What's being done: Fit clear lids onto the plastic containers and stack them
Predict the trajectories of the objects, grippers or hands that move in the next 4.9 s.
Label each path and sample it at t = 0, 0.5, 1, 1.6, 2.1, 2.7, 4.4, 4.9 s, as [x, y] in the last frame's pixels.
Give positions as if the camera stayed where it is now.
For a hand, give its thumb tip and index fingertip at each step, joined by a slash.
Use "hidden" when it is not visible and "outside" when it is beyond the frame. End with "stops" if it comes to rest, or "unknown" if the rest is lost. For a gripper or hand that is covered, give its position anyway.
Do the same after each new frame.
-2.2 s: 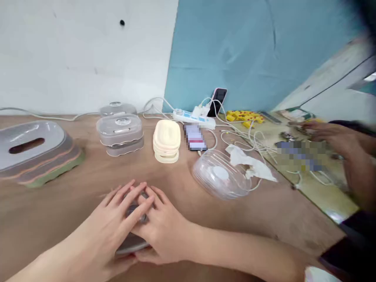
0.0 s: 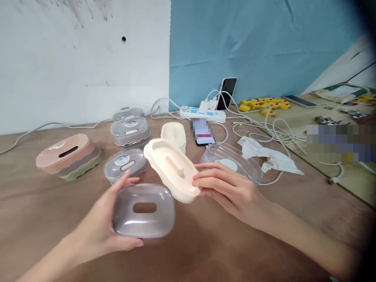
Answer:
gray slotted container: [144, 210] [130, 222] [154, 227] [151, 220] [146, 213] [140, 214] hidden hidden
cream oval tray: [173, 169] [174, 231] [154, 225] [152, 217] [148, 211] hidden hidden hidden
clear lid with label: [231, 161] [231, 161] [231, 161] [231, 161] [231, 151] [145, 210] hidden hidden
left hand: [135, 229]/[122, 170] [119, 250]/[117, 188] [147, 253]/[155, 208] [144, 241]/[144, 193] [137, 235]/[138, 188] [140, 239]/[133, 187] unknown
right hand: [203, 187]/[193, 189] [190, 226]/[185, 227] [167, 250]/[154, 239] [220, 176]/[222, 156] [246, 161]/[245, 170] [147, 217]/[148, 187] [158, 242]/[168, 179] [164, 215]/[164, 177]

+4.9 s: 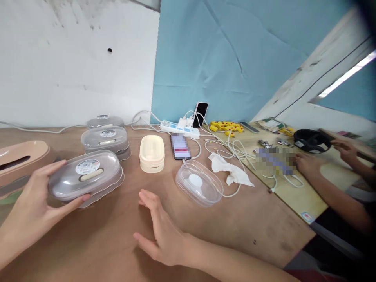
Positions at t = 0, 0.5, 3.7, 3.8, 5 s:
pink slotted container: [16, 161] [16, 161] [151, 146] [152, 146] [150, 205]
cream oval tray: [152, 148] [152, 148] hidden hidden [151, 203]
clear lid with label: [199, 183] [199, 183] [148, 224] [149, 224] [182, 201]
right hand: [137, 239]/[140, 195] [126, 266]/[122, 240] [151, 270]/[150, 211] [150, 268]/[150, 211] [177, 239]/[185, 191]

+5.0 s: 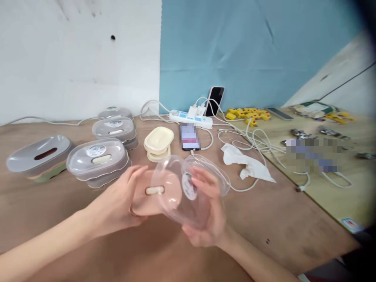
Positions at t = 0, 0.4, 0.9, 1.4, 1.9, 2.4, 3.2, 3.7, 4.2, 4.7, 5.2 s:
pink slotted container: [154, 192] [145, 205] [142, 207] [143, 208] [85, 147] [86, 147] [89, 148] stops
cream oval tray: [154, 190] [141, 203] [127, 188] [111, 170] [90, 148] [91, 148] stops
clear lid with label: [184, 190] [146, 200] [140, 202] [141, 202] [79, 136] [81, 137] stops
gray slotted container: [40, 154] [40, 154] [40, 154] [40, 154] [40, 154] [40, 154] [40, 154] [29, 139] [136, 209] [145, 202] [154, 206]
cream oval tray: [159, 139] [159, 139] [159, 139] [159, 139] [159, 139] [159, 139] [156, 141] [151, 156] [137, 203] [156, 222] [151, 203]
left hand: [140, 209]/[149, 167] [134, 231]/[131, 177] [127, 242]/[131, 177] [130, 237]/[134, 183] [77, 163]/[70, 122] [81, 159]/[75, 128] unknown
right hand: [174, 225]/[184, 180] [156, 227]/[145, 202] [151, 228]/[136, 207] [148, 230]/[136, 205] [87, 165]/[96, 128] [90, 152]/[98, 128] [142, 148]/[140, 141] [154, 173]/[149, 172] [174, 203]/[161, 188] [157, 225]/[161, 191] [168, 225]/[172, 198]

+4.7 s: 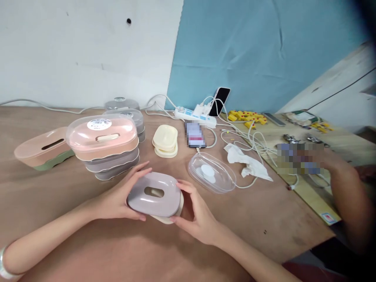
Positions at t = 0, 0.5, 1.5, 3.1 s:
gray slotted container: [154, 195] [161, 199] [158, 197] [158, 116]
cream oval tray: [167, 215] [161, 196] [156, 194] hidden
clear lid with label: [212, 172] [212, 172] [161, 191] [156, 111]
left hand: [146, 216]/[152, 170] [147, 211]/[157, 182] [148, 213]/[149, 168] [140, 196]/[147, 189]
right hand: [172, 218]/[177, 185] [184, 217]/[188, 192] [170, 181]/[162, 173] [160, 125]/[157, 107]

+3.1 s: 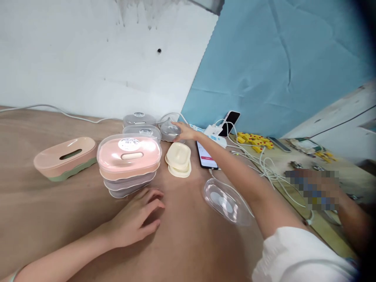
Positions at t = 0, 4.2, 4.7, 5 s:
gray slotted container: [170, 132] [174, 141] stops
clear lid with label: [170, 128] [173, 136] stops
green slotted container: [70, 173] [70, 173] [125, 244] [131, 240]
clear lid with label: [227, 201] [156, 228] [127, 247] [134, 240]
right hand: [174, 142]/[172, 123] [149, 245]/[146, 202] outside/[120, 219] outside/[124, 222]

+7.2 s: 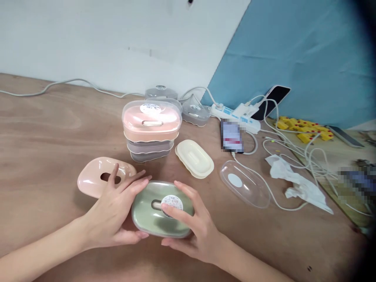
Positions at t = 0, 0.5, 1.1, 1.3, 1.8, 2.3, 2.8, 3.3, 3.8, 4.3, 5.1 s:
green slotted container: [163, 208] [161, 205] [160, 205] [160, 205] [158, 207] [159, 206] [160, 205] [165, 187] [130, 181] stops
cream oval tray: [157, 205] [156, 203] [155, 203] [155, 203] [153, 205] [154, 204] [155, 203] [161, 183] hidden hidden hidden
clear lid with label: [167, 206] [167, 201] [165, 201] [165, 202] [164, 204] [164, 204] [164, 202] [169, 184] [134, 181] stops
pink slotted container: [106, 177] [106, 177] [106, 177] [106, 177] [106, 177] [106, 177] [106, 177] [142, 196] [213, 235] [208, 153] [199, 150]
right hand: [164, 240]/[162, 206] [164, 236]/[161, 200] [161, 240]/[160, 200] [163, 236]/[161, 200] [164, 246]/[159, 204] [165, 242]/[163, 198] [167, 235]/[166, 194] [174, 224]/[186, 193] unknown

